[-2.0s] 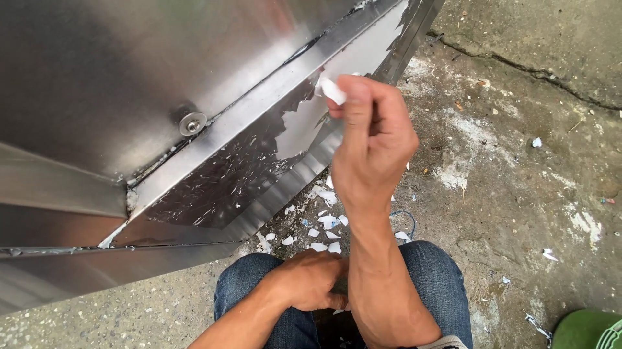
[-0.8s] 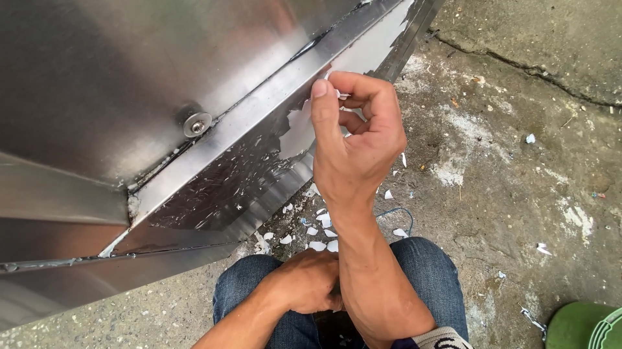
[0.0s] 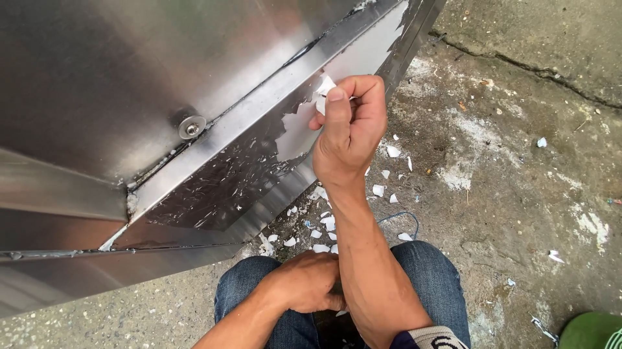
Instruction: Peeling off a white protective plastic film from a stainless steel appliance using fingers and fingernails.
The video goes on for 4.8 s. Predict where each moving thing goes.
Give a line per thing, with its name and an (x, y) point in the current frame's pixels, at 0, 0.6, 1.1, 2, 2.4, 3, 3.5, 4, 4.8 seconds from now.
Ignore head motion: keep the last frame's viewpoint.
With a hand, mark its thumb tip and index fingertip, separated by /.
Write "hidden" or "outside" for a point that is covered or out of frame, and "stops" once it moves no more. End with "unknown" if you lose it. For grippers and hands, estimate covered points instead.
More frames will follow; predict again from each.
torn white film piece: (325, 95) (355, 88) (340, 129) hidden hidden (375, 128) (370, 141) (362, 142) hidden
left hand: (340, 310)/(338, 291) (338, 307)/(329, 283) (336, 298)/(344, 272) (300, 113)/(301, 90) (273, 87)/(275, 95) (270, 106)/(274, 111) (281, 165)/(234, 195) (286, 99)/(280, 110) (287, 229)/(298, 226)
right hand: (338, 91)/(337, 95) (377, 89)/(367, 87) (358, 113)/(333, 112) (373, 106)/(368, 96) (395, 109)/(386, 106) (399, 112)/(387, 115) (412, 117)/(387, 137) (404, 117)/(381, 136) (275, 110)/(279, 118)

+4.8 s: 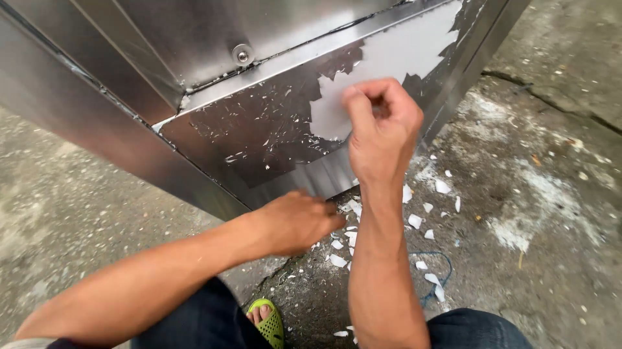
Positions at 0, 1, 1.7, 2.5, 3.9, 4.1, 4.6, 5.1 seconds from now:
small white film scrap: hidden hidden hidden hidden hidden hidden (320, 86) (329, 71)
left hand: (318, 224)/(330, 226) (292, 222)/(293, 212) (293, 228)/(291, 216) (295, 222)/(296, 209) (298, 221)/(300, 206) (296, 220)/(299, 207) (292, 224)/(293, 219) (288, 227)/(291, 213)
right hand: (349, 91)/(349, 100) (339, 78)/(339, 86) (337, 78)/(337, 91) (333, 80)/(334, 91) (345, 77)/(340, 82) (345, 78)/(340, 87) (323, 101)/(334, 90) (325, 79)/(319, 76)

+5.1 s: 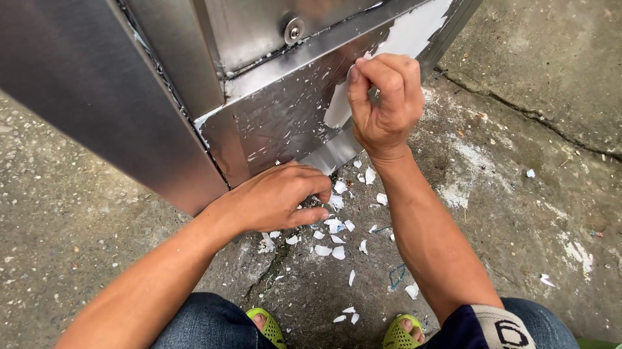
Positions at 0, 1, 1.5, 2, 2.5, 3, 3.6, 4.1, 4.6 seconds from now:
small white film scrap: (364, 57) (371, 56) (363, 73) (363, 87) (377, 129) (368, 159) (369, 211) hidden hidden
left hand: (318, 216)/(317, 203) (329, 215)/(325, 201) (336, 215)/(330, 202) (340, 215)/(331, 207) (339, 214)/(329, 208) (342, 212)/(331, 206) (349, 218)/(332, 220) (324, 220)/(326, 218) (456, 205)/(469, 210)
right hand: (356, 65)/(358, 62) (358, 78)/(374, 58) (360, 71)/(366, 72) (367, 93)/(366, 92) (380, 131)/(383, 129) (362, 164)/(366, 158) (376, 212)/(373, 209) (387, 205)/(382, 186) (471, 174)/(480, 165)

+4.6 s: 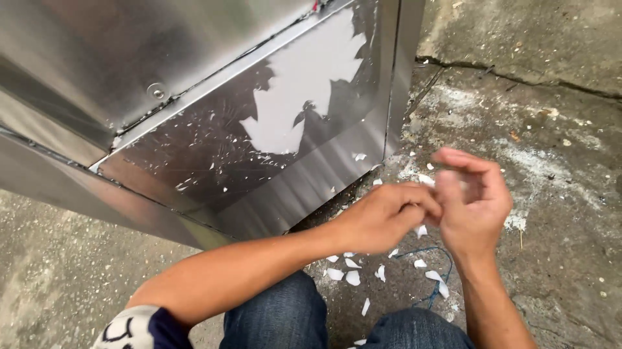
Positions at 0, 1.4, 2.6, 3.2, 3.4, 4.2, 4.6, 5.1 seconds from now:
curled white film strip: hidden (336, 52) (328, 50) (326, 51) (327, 49) (324, 44) (343, 57) (370, 17)
left hand: (413, 214)/(435, 221) (229, 92)/(223, 99) (250, 113)/(231, 109) (240, 95)/(233, 102) (243, 96)/(234, 102) (239, 90)/(231, 100) (236, 87)/(229, 92) (230, 83)/(222, 93)
right hand: (442, 175)/(451, 163) (336, 6)/outside outside outside outside outside outside outside/(348, 5)

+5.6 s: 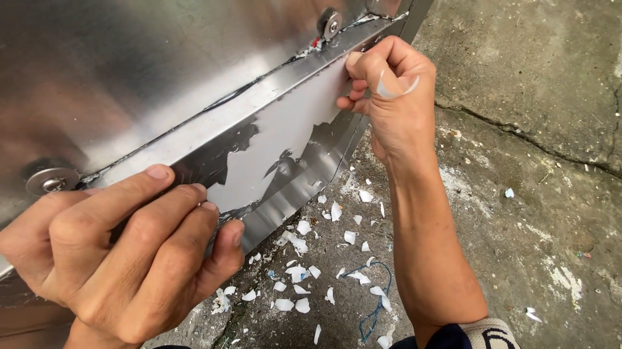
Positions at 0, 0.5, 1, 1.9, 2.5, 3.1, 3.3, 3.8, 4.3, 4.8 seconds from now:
curled white film strip: (385, 91) (382, 93) (391, 82) (384, 88) (380, 88) (356, 137) (353, 128) (348, 129) (354, 141) (360, 164)
left hand: (235, 202)/(215, 209) (224, 213)/(203, 228) (229, 201)/(211, 218) (235, 209)/(212, 213) (229, 205)/(206, 217) (225, 196)/(209, 214) (232, 197)/(213, 212) (230, 198)/(213, 214) (230, 197)/(213, 215) (223, 198)/(209, 221)
right hand: (356, 56)/(361, 74) (359, 64)/(366, 82) (365, 58)/(367, 72) (362, 61)/(363, 77) (357, 65)/(377, 87) (355, 70)/(364, 60) (360, 57)/(366, 59) (356, 66)/(368, 69) (360, 79)/(370, 82) (362, 105)/(372, 108)

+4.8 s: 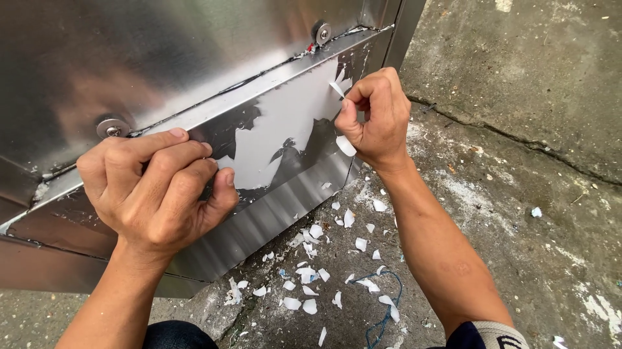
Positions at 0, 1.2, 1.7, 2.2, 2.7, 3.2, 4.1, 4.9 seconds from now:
curled white film strip: (345, 146) (338, 120) (313, 123) (311, 120) (324, 120) (321, 121) stops
left hand: (223, 149)/(212, 166) (220, 152)/(205, 168) (226, 146)/(211, 161) (228, 141)/(212, 150) (235, 146)/(222, 159) (233, 148)/(221, 161) (233, 148)/(217, 165) (232, 156)/(216, 168)
right hand: (347, 97)/(354, 98) (329, 70)/(336, 68) (326, 66)/(330, 57) (333, 65)/(339, 60) (336, 68)/(344, 58) (334, 68)/(344, 57) (327, 70)/(336, 56) (329, 72)/(341, 64)

